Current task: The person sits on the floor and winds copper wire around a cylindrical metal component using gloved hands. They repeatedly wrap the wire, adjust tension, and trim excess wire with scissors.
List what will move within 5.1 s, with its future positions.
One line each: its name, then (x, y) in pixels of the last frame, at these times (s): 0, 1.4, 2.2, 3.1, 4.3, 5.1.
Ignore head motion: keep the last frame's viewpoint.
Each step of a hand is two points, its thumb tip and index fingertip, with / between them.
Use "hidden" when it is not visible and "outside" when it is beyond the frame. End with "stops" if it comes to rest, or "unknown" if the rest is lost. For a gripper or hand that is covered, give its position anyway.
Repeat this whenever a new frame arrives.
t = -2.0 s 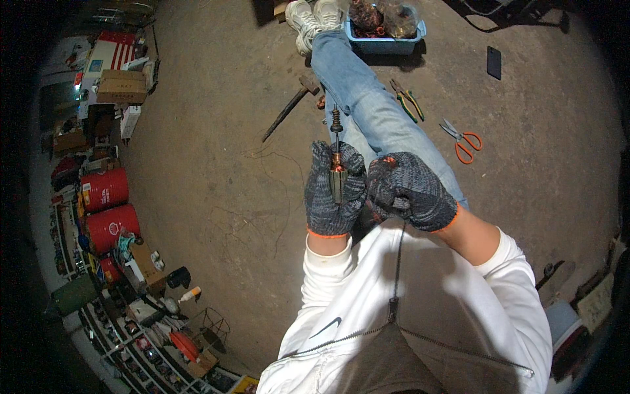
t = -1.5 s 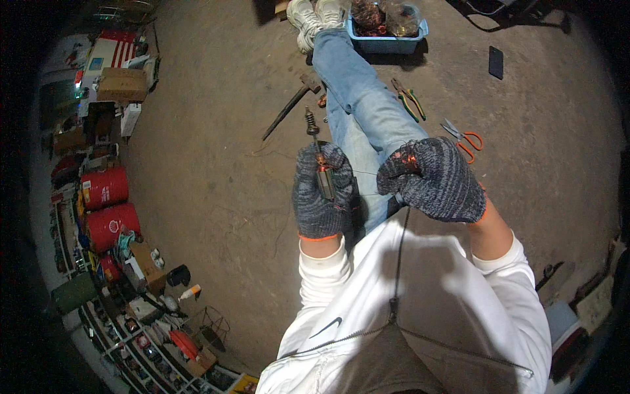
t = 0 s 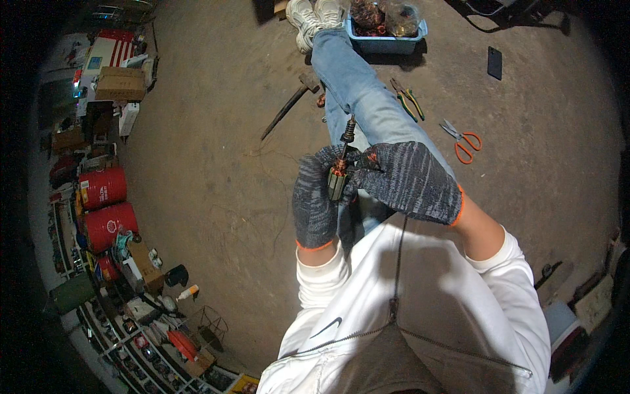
cylindrical metal motor armature: (338, 181) (305, 176) (329, 177) (328, 170) (307, 169) (336, 182)
left hand: (318, 165)/(343, 154) (290, 151)/(303, 154) (331, 160)/(336, 152) (315, 150)/(319, 148) (291, 150)/(305, 143) (342, 166)/(347, 161)
right hand: (371, 185)/(367, 177) (393, 187)/(391, 169) (366, 202)/(350, 193) (371, 222)/(372, 216) (402, 131)/(391, 101) (377, 183)/(367, 172)

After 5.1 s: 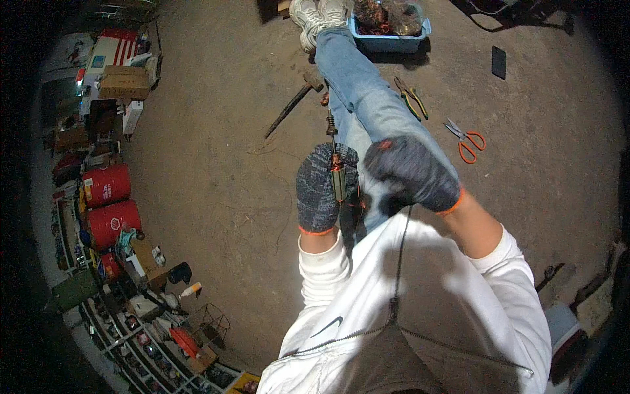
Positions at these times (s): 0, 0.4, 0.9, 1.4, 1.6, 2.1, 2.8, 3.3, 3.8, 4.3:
cylindrical metal motor armature: (339, 180) (353, 180) (354, 176) (350, 172) (346, 168) (332, 177) (332, 174) (343, 173) (300, 175) (315, 176)
thin copper wire: (360, 202) (367, 196) hidden hidden hidden hidden hidden hidden (342, 188) (363, 164)
left hand: (344, 164)/(350, 159) (355, 163)/(357, 158) (343, 152)/(356, 153) (342, 141)/(350, 152) (340, 141)/(346, 152) (293, 156)/(332, 141) (323, 166)/(324, 152) (332, 160)/(338, 157) (281, 146)/(293, 155) (300, 144)/(308, 157)
right hand: (380, 182)/(369, 170) (385, 184)/(368, 171) (373, 222)/(366, 211) (379, 216)/(375, 202) (378, 201)/(377, 191) (389, 169)/(386, 144) (368, 179)/(356, 155) (357, 210)/(347, 197) (375, 204)/(366, 197) (391, 185)/(377, 168)

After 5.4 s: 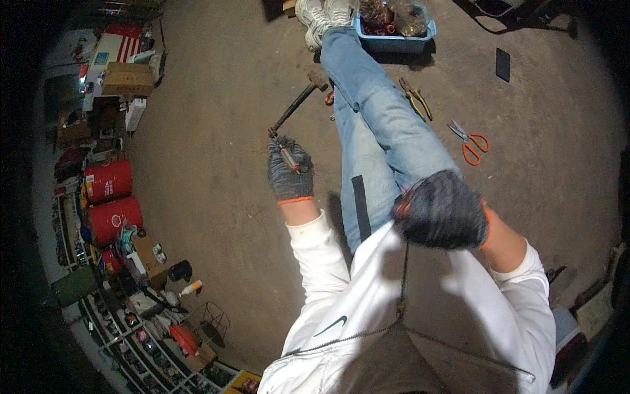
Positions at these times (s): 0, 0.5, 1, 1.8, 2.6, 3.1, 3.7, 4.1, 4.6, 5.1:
cylindrical metal motor armature: (288, 158) (284, 168) (303, 179) (350, 185) (347, 155) (313, 171) (313, 205) (313, 208) (326, 191) (322, 187)
thin copper wire: (359, 189) (405, 170) hidden hidden (403, 143) (405, 155) (347, 199) (349, 206) (350, 201) (350, 195)
left hand: (278, 143)/(286, 147) (259, 150)/(272, 145) (272, 153)/(291, 152) (347, 162)/(350, 156) (330, 164)/(322, 157) (262, 160)/(284, 165) (230, 214)/(249, 213) (230, 219)/(255, 217) (253, 182)/(270, 195) (258, 159)/(282, 178)
right hand: (415, 217)/(405, 207) (464, 122)/(454, 107) (345, 205)/(338, 194) (385, 167)/(373, 153) (442, 141)/(436, 117) (452, 152)/(460, 162) (431, 174)/(418, 136) (377, 211)/(366, 193) (377, 204)/(373, 193) (380, 212)/(372, 201)

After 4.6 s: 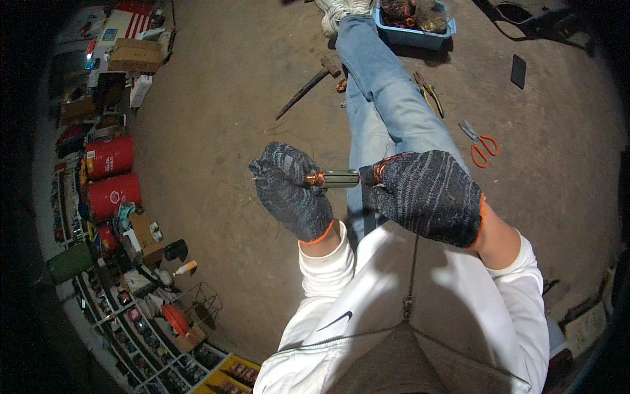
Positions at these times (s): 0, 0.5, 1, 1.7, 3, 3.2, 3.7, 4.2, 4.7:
cylindrical metal motor armature: (337, 179) (332, 175) (336, 190) (329, 191) (350, 163) (353, 171) (368, 168) (332, 165) (301, 181)
thin copper wire: (361, 191) (361, 186) (362, 204) (365, 200) (377, 191) (383, 198) (403, 187) (393, 184) (385, 182)
left hand: (261, 164)/(277, 179) (267, 140)/(290, 161) (283, 135)/(303, 158) (255, 152)/(280, 177) (299, 121)/(316, 136) (296, 115)/(315, 133) (330, 134)/(337, 139) (288, 145)/(291, 131) (251, 135)/(266, 156)
right hand: (388, 197)/(385, 185) (390, 206)/(384, 194) (388, 218)/(382, 205) (392, 211)/(386, 197) (394, 219)/(397, 214) (399, 222)/(397, 216) (422, 218)/(407, 212) (402, 245)/(385, 232) (464, 174)/(459, 159)

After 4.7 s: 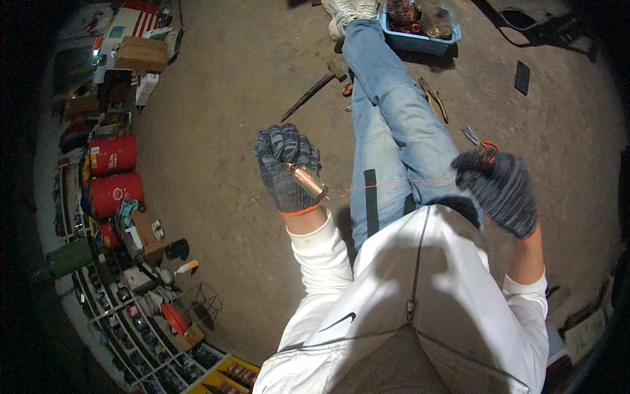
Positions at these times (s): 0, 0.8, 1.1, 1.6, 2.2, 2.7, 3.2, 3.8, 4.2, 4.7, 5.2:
cylindrical metal motor armature: (307, 181) (327, 200) (333, 199) (343, 205) (345, 182) (309, 183) (325, 208) (329, 213) (339, 221) (349, 211) (357, 210)
thin copper wire: (389, 184) hidden hidden hidden hidden (380, 188) (363, 174) (341, 159) hidden hidden hidden
left hand: (259, 135)/(273, 156) (261, 155)/(275, 170) (277, 147)/(292, 164) (329, 146)/(344, 153) (322, 144)/(322, 145) (278, 137)/(291, 154) (301, 159)/(311, 157) (299, 158)/(310, 165) (323, 171)/(330, 169) (351, 161)/(351, 158) (362, 158)/(369, 152)
right hand: (466, 177)/(461, 163) (365, 215)/(363, 208) (367, 209)/(363, 198) (377, 177)/(373, 162) (383, 224)/(372, 217) (437, 177)/(438, 170) (446, 134)/(435, 99) (423, 150)/(421, 114) (374, 216)/(366, 207) (376, 229)/(363, 211) (378, 214)/(371, 208)

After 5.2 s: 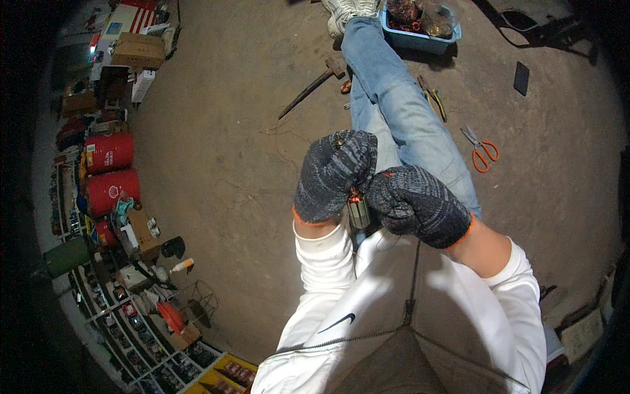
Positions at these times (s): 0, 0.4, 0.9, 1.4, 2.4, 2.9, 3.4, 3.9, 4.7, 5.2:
cylindrical metal motor armature: (357, 210) (363, 213) (367, 202) (366, 216) (360, 171) (342, 194) (336, 199) (345, 194) (351, 177) (323, 197)
thin copper wire: hidden hidden hidden hidden hidden (392, 191) hidden hidden hidden (393, 172)
left hand: (362, 157)/(369, 151) (363, 159)/(372, 151) (308, 193)/(324, 154) (365, 193)/(357, 165) (336, 113)/(337, 119) (317, 122)/(324, 147) (337, 162)/(339, 153) (342, 159)/(344, 142) (338, 134)/(337, 131) (312, 132)/(315, 148)
right hand: (379, 214)/(371, 208) (383, 223)/(375, 208) (385, 231)/(370, 221) (395, 226)/(382, 222) (379, 248)/(370, 238) (439, 189)/(443, 181) (467, 136)/(471, 94) (377, 195)/(370, 179) (386, 227)/(383, 218) (436, 175)/(437, 168)

